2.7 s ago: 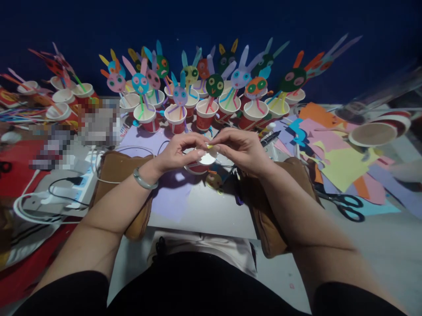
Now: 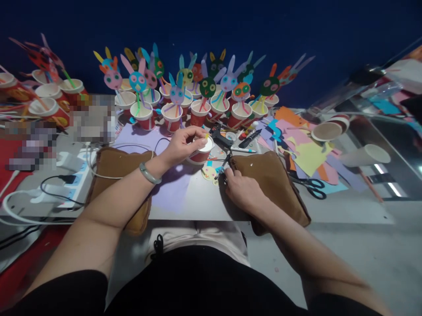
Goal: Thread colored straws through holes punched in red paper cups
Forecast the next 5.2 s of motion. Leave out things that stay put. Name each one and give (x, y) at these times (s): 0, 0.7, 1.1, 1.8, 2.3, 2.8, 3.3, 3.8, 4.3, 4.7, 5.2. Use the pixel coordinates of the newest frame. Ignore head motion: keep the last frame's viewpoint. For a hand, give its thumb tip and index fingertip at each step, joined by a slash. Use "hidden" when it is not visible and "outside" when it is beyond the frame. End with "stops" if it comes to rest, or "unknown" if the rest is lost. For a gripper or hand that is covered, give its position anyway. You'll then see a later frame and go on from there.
short yellow straw piece: (206, 140) (208, 137) (208, 137) (208, 135) (208, 136) (208, 136) (208, 135) (216, 126) (213, 138) stops
small purple-handled scissors: (229, 164) (217, 139) (213, 138) (212, 136) (213, 137) (227, 161) stops
left hand: (208, 141)/(204, 142) (210, 141)/(205, 143) (209, 140)/(206, 142) (209, 138)/(206, 141) (210, 139)/(206, 142) (210, 140)/(208, 141) (210, 141)/(207, 142) (214, 158)/(213, 146) (215, 162)/(210, 144) stops
right hand: (230, 183)/(227, 177) (217, 140)/(216, 144) (211, 139)/(214, 144) (210, 139)/(213, 146) (210, 138)/(214, 148) (227, 159)/(232, 160) (204, 136)/(208, 140) (215, 123)/(216, 126) (215, 137)/(216, 138) (214, 138)/(217, 142) (217, 139)/(216, 146)

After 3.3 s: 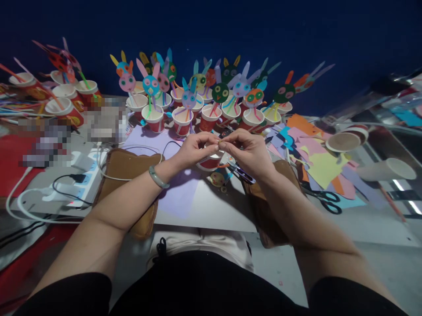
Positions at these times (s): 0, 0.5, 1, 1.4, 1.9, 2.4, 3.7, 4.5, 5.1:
red paper cup: (210, 159) (215, 154) (218, 153) (219, 154) (219, 154) (219, 156) (218, 158) (217, 154) (214, 151)
short yellow straw piece: (220, 141) (229, 133) (226, 145) (224, 147) (225, 147) hidden hidden hidden (231, 146)
left hand: (222, 147)/(218, 148) (225, 165)/(224, 152) (226, 169)/(221, 150) (227, 170)/(220, 150) (228, 171)/(222, 152) (229, 169)/(224, 154) (231, 170)/(227, 155) (229, 168)/(226, 147) (213, 126)/(219, 133)
right hand: (216, 142)/(220, 146) (230, 130)/(229, 133) (229, 144)/(229, 145) (226, 145)/(229, 148) (230, 146)/(228, 153) (232, 151)/(225, 155) (228, 153)/(231, 159) (226, 152)/(227, 155) (227, 148)/(229, 150)

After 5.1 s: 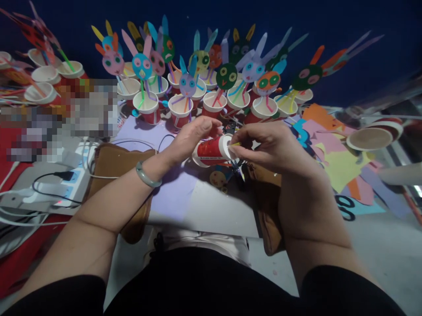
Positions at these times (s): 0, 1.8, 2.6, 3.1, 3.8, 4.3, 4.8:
short yellow straw piece: (234, 146) (252, 130) (245, 143) (246, 141) (245, 148) (246, 145) (247, 142)
orange bendy straw: hidden hidden (210, 169) (208, 170) (201, 173) (201, 173) (218, 168)
right hand: (228, 147)/(231, 150) (241, 134)/(245, 132) (245, 148)/(242, 150) (253, 146)/(245, 146) (251, 145)/(250, 156) (255, 140)/(250, 155) (248, 145)/(249, 151)

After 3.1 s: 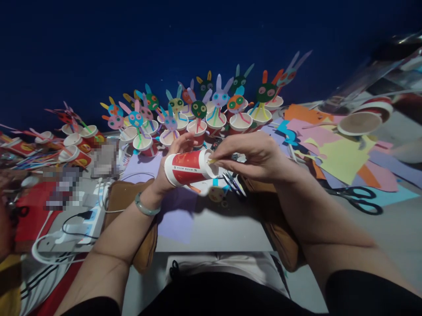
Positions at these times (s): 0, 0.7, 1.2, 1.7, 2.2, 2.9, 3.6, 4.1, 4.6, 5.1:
orange bendy straw: (194, 189) (192, 192) (192, 192) (199, 186) (196, 185) (198, 184) (190, 189) (193, 184) (185, 187) hidden
left hand: (203, 172)/(193, 135) (204, 175)/(202, 143) (206, 175)/(203, 143) (204, 177)/(189, 135) (202, 172)/(190, 133) (204, 178)/(189, 135) (203, 178)/(201, 146) (201, 174)/(194, 139) (200, 182)/(202, 147) (199, 188)/(201, 144)
right hand: (214, 164)/(212, 164) (216, 163)/(217, 171) (217, 159)/(217, 171) (216, 163)/(219, 167) (214, 163)/(211, 160) (215, 159)/(215, 163) (212, 163)/(210, 166) (208, 156)/(211, 161) (211, 163)/(208, 161) (209, 155)/(211, 160)

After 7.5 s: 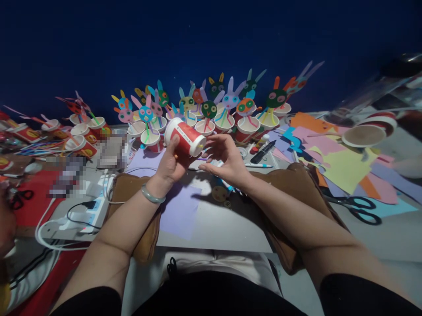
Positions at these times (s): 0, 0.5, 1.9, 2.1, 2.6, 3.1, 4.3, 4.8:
red paper cup: (185, 138) (193, 142) (201, 149) (204, 152) (207, 153) (205, 159) (207, 159) (210, 159)
purple bendy straw: (170, 115) (167, 133) (197, 141) (200, 143) (199, 148) hidden hidden (209, 159)
orange bendy straw: hidden (165, 137) (189, 141) (192, 143) (191, 148) hidden hidden hidden
left hand: (177, 133)/(190, 132) (192, 144)/(191, 135) (206, 166)/(201, 134) (206, 168)/(203, 141) (199, 157)/(191, 132) (202, 153)/(206, 147) (208, 159)/(208, 156) (207, 159)/(210, 157)
right hand: (196, 169)/(208, 141) (207, 153)/(209, 158) (207, 173)/(203, 131) (201, 172)/(197, 140) (204, 165)/(202, 145) (204, 170)/(201, 150) (202, 171)/(200, 149) (203, 173)/(203, 151)

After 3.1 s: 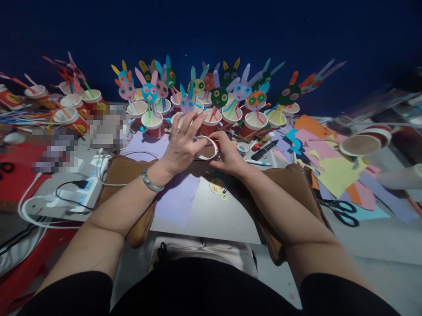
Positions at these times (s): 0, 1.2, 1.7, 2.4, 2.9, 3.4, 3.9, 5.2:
red paper cup: (208, 149) (210, 149) (215, 150) (211, 157) (214, 144) (212, 145) (208, 146) (199, 153)
purple bendy straw: hidden hidden (215, 149) (222, 150) (207, 140) (211, 144) (213, 143) (202, 141)
left hand: (207, 142)/(212, 136) (213, 149)/(213, 146) (213, 149)/(215, 148) (212, 147)/(218, 145) (210, 145)/(205, 128) (216, 148)/(203, 142) (213, 139)/(198, 142) (207, 133)/(196, 139)
right hand: (205, 161)/(206, 139) (204, 161)/(205, 138) (205, 163)/(208, 140) (201, 171)/(199, 147) (203, 161)/(208, 134) (199, 160)/(204, 135) (195, 161)/(195, 139) (209, 143)/(211, 144)

